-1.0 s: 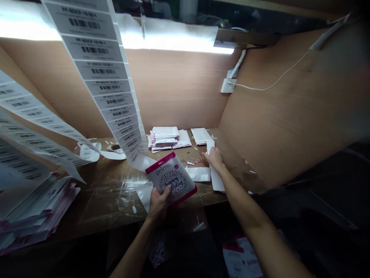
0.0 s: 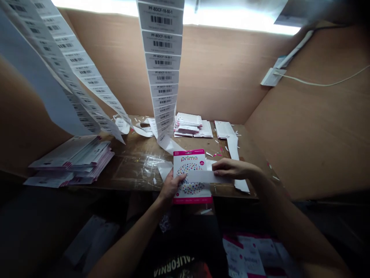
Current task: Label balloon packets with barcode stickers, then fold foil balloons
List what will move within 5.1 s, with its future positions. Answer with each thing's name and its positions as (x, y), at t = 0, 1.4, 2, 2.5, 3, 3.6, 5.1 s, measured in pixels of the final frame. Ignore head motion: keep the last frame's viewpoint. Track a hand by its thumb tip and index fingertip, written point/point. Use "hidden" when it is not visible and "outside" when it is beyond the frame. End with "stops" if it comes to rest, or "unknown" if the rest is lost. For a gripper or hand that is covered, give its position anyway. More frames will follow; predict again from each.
stack of pink and white balloon packets: (191, 177) (191, 184) (187, 186) (182, 187) (133, 168) (167, 170) (169, 170)
white paper band: (205, 177) (168, 185) (182, 188) (182, 186) (132, 167) (167, 170) (167, 170)
short piece of label backing paper: (165, 170) (165, 170) (165, 170) (165, 170) (165, 170) (172, 195) (173, 196)
barcode sticker: (169, 181) (169, 181) (169, 181) (169, 181) (169, 181) (175, 196) (186, 190)
left hand: (187, 174)/(184, 166) (176, 181)/(185, 180) (174, 180)/(181, 181) (178, 187)/(179, 184) (132, 174)/(132, 171) (167, 172)/(165, 169) (169, 173)/(167, 170)
right hand: (214, 176)/(225, 177) (200, 181)/(202, 178) (192, 186)/(197, 180) (188, 186)/(193, 179) (170, 200)/(173, 179) (180, 201)/(181, 200) (191, 191)/(193, 192)

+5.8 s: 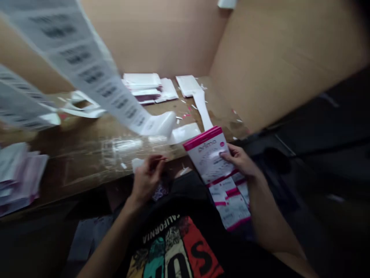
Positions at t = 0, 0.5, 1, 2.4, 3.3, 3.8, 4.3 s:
stack of pink and white balloon packets: (209, 155) (217, 173) (223, 185) hidden hidden hidden hidden
stack of pink and white balloon packets: (188, 85) (188, 85) (188, 85) (183, 87) (153, 140) (87, 138) (115, 158)
short piece of label backing paper: (138, 164) (123, 167) (123, 167) (123, 167) (123, 167) (128, 177) hidden
left hand: (166, 164)/(162, 158) (164, 161)/(164, 154) (157, 161)/(158, 157) (127, 155)/(128, 162) (145, 153)/(141, 141) (88, 151)/(83, 148) (114, 162)/(111, 156)

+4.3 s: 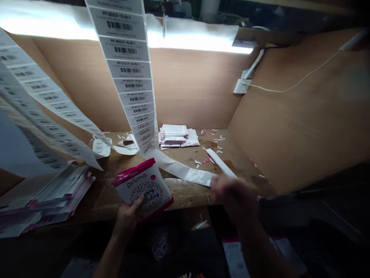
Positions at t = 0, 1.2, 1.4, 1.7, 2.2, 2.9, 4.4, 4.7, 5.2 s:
stack of pink and white balloon packets: (143, 190) (164, 204) (161, 204) (162, 204) (164, 206) (166, 207) (123, 162) (147, 147) (141, 153)
white paper band: hidden (176, 197) (172, 198) (166, 201) (157, 203) (163, 204) (127, 164) (152, 148) (146, 149)
long strip of barcode stickers: (134, 86) (134, 86) (134, 86) (134, 86) (134, 86) (134, 86) (131, 74) (151, 92) (144, 81)
barcode sticker: hidden hidden hidden hidden hidden hidden hidden (163, 181) (165, 191)
left hand: (144, 194)/(141, 187) (161, 199)/(160, 193) (160, 201)/(157, 192) (160, 199)/(160, 192) (154, 205)/(167, 197) (152, 206)/(159, 204) (132, 168)/(125, 162) (153, 153)/(149, 144) (146, 152)/(141, 142)
right hand: (217, 192)/(208, 185) (179, 191)/(186, 197) (178, 190)/(183, 190) (170, 196)/(171, 192) (172, 197)/(170, 192) (173, 200)/(172, 193) (158, 173)/(165, 173) (163, 210)/(170, 213) (169, 190)/(173, 185)

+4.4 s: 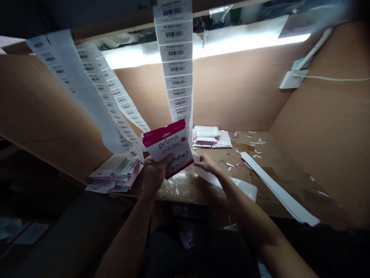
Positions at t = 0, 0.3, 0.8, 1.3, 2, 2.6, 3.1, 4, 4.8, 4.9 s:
stack of pink and white balloon packets: (169, 150) (188, 140) (183, 143) (182, 145) (176, 152) (192, 177) (231, 172) (231, 171) outside outside
white paper band: (171, 153) (189, 142) (185, 142) (184, 144) (180, 153) (196, 181) hidden hidden hidden hidden
long strip of barcode stickers: (179, 83) (193, 95) (189, 87) (187, 90) (186, 103) stops
barcode sticker: hidden (198, 171) (200, 179) (199, 182) (215, 176) hidden hidden hidden hidden hidden
left hand: (174, 156)/(169, 152) (191, 145)/(187, 139) (186, 144)/(181, 136) (184, 146)/(179, 137) (179, 154)/(178, 149) (194, 182)/(184, 168) (229, 173)/(222, 163) (228, 166)/(223, 169) (223, 199)/(222, 197) (207, 192)/(207, 191)
right hand: (192, 165)/(197, 167) (195, 198)/(201, 203) (202, 181)/(205, 177) (206, 182)/(204, 178) (224, 179)/(228, 179) (206, 176)/(209, 176) (245, 165)/(241, 166) (239, 162)/(237, 170) (279, 266)/(284, 268) (271, 258)/(276, 265)

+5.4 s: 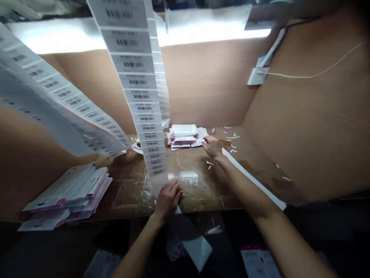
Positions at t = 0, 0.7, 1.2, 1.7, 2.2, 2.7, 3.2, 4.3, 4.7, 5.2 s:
stack of pink and white balloon packets: (184, 130) (187, 125) (199, 170) (192, 187) (188, 193) (185, 197) (178, 202) (181, 214) (176, 214) (174, 215)
white paper band: hidden hidden hidden hidden (228, 157) (210, 177) (187, 194) (179, 212) (176, 216) (174, 218)
left hand: (181, 192)/(182, 184) (175, 181)/(171, 172) (196, 176)/(195, 170) (190, 185)/(186, 182) (186, 192)/(183, 187) (183, 195)/(179, 188) (177, 199)/(173, 191) (165, 210)/(179, 206) (160, 219)/(166, 218) (157, 223)/(161, 229)
right hand: (204, 142)/(203, 140) (204, 124)/(203, 124) (213, 166)/(214, 148) (236, 211)/(224, 204) (232, 164)/(231, 166) (213, 174)/(219, 180) (191, 192)/(200, 186) (189, 207)/(190, 203) (183, 207)/(185, 203) (183, 209)/(182, 205)

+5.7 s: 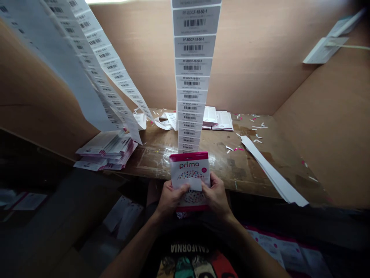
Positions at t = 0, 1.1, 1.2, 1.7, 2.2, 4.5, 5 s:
stack of pink and white balloon packets: (191, 181) (193, 131) (194, 131) (192, 133) (193, 134) (266, 245) (262, 233)
white paper band: (194, 184) (196, 133) (197, 133) (196, 134) (197, 135) hidden hidden
long strip of barcode stickers: (192, 83) (192, 54) (193, 55) (189, 62) (190, 65) (174, 108) (174, 108)
left hand: (190, 186)/(191, 183) (194, 134)/(191, 130) (195, 134)/(191, 130) (195, 136)/(191, 130) (196, 137)/(192, 131) (184, 164)/(180, 163) (199, 166)/(199, 156)
right hand: (197, 182)/(198, 178) (199, 170)/(198, 167) (199, 171)/(199, 170) (200, 172)/(201, 171) (203, 172)/(202, 171) (281, 238)/(281, 243) (226, 136)/(225, 131)

